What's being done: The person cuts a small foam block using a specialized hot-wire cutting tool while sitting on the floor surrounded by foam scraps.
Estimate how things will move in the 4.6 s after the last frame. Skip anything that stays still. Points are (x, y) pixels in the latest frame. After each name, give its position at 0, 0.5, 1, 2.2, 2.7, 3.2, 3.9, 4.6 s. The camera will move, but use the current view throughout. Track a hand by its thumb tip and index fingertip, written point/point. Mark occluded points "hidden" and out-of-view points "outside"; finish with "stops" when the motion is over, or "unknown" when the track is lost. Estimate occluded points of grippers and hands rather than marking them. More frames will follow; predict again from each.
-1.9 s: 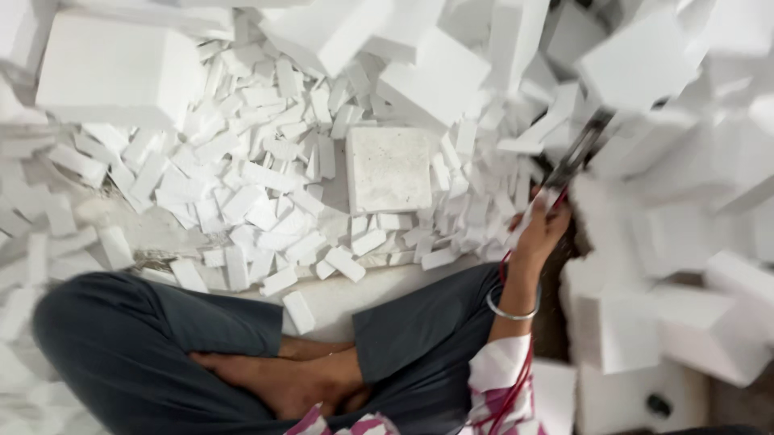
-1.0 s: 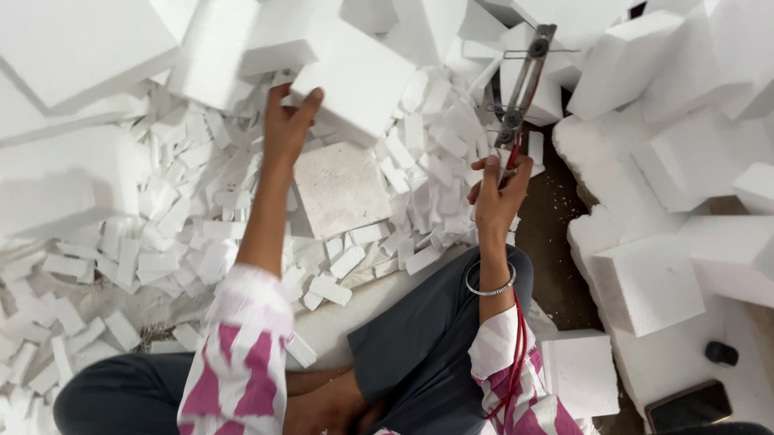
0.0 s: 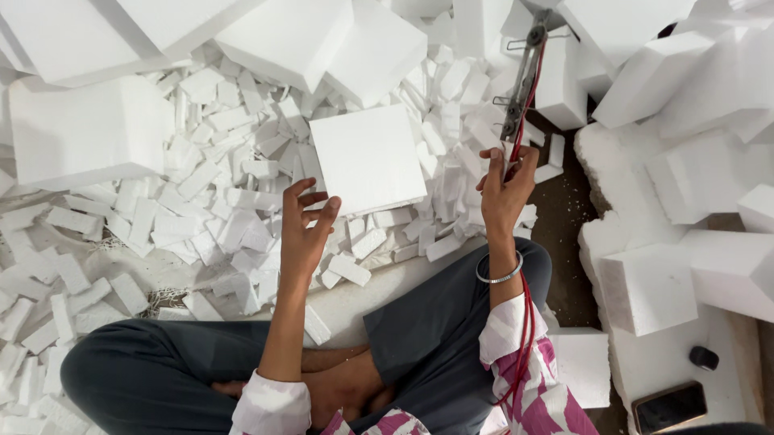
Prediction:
hot-wire cutter with red cable: (522, 91) (504, 95) (412, 173) (379, 184) (363, 189) (349, 185) (383, 162) (530, 120)
square white foam block: (368, 160) (366, 168) (372, 169) (386, 162) (390, 156) (388, 154) (390, 155) (353, 181)
left hand: (339, 200)/(312, 179) (338, 204)/(311, 181) (341, 206)/(319, 186) (338, 206)/(321, 181) (340, 203)/(321, 176) (339, 201)/(321, 175) (344, 199)/(325, 179) (301, 200)/(291, 182)
right hand: (497, 149)/(506, 155) (486, 161)/(493, 166) (422, 246)/(433, 229) (387, 245)/(399, 234) (365, 250)/(383, 242) (360, 251)/(372, 240) (387, 246)/(396, 235) (495, 192)/(505, 193)

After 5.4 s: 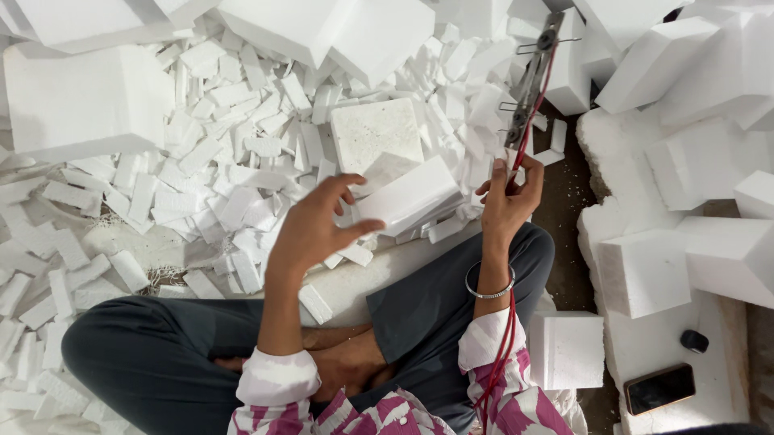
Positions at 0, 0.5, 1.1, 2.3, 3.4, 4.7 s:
hot-wire cutter with red cable: (532, 91) (541, 96) (513, 96) (411, 139) (381, 150) (440, 118)
square white foam block: (405, 197) (409, 166) (379, 139) (344, 151) stops
left hand: (378, 226)/(357, 184) (363, 206)/(347, 182) (336, 167)/(316, 146) (343, 169)/(323, 144) stops
right hand: (499, 161)/(507, 160) (504, 161)/(511, 166) (490, 163)/(498, 166) (419, 207)/(431, 196) (386, 215)/(398, 207) (428, 208)/(438, 197)

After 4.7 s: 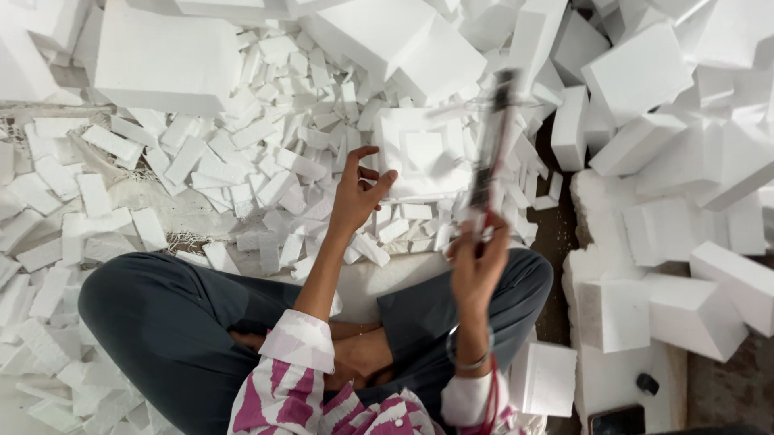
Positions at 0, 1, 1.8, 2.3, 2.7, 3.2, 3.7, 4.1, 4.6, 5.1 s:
hot-wire cutter with red cable: (491, 147) (571, 142) (556, 142) (528, 133) (496, 146) (460, 156) (448, 158) (445, 160) (433, 162) (421, 161)
square white foam block: (423, 152) outside (98, 42) (98, 42) hidden hidden hidden hidden hidden hidden
square white foam block: (162, 58) (162, 58) (409, 157) (419, 154) stops
left hand: (393, 174)/(375, 151) (69, 76)/(54, 76) (376, 188)/(359, 171) (393, 171)/(372, 148) stops
right hand: (466, 222)/(475, 214) (525, 178)/(536, 186) (520, 187)/(526, 192) (503, 191)/(507, 192) (483, 209)/(489, 204) (456, 218)/(464, 210) (449, 217)/(461, 209) (445, 217)/(457, 210) (432, 218)/(444, 211) (421, 220)/(433, 213)

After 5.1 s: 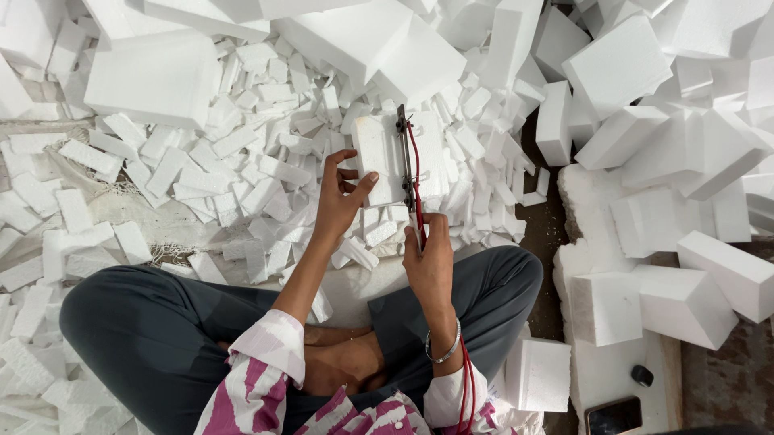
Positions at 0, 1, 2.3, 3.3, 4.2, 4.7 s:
hot-wire cutter with red cable: (408, 167) (390, 167) (561, 136) (539, 132) (531, 129) (529, 127)
square white foam block: (403, 157) (401, 156) (378, 153) (398, 168) stops
left hand: (377, 175)/(355, 153) (374, 173)/(349, 147) (355, 173)/(308, 147) (368, 179)/(348, 155) stops
right hand: (408, 227)/(420, 220) (396, 230)/(406, 221) (517, 189)/(521, 191) (503, 190)/(509, 190) stops

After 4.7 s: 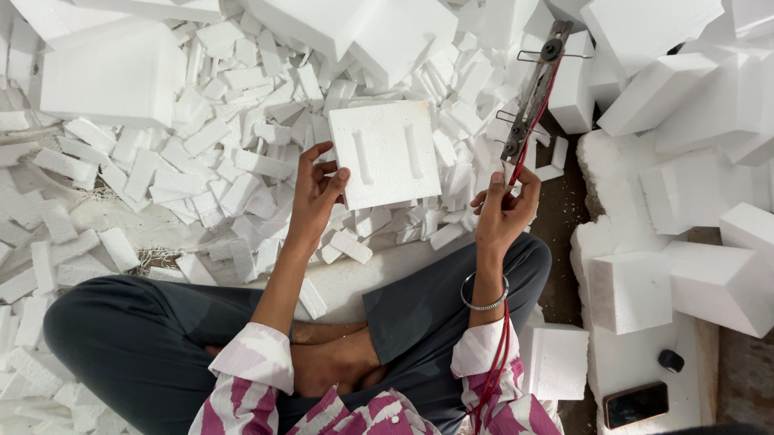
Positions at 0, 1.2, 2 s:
hot-wire cutter with red cable: (533, 97) (432, 157) (419, 161)
right hand: (498, 174)/(507, 170) (434, 231)/(446, 220) (417, 226)/(429, 220)

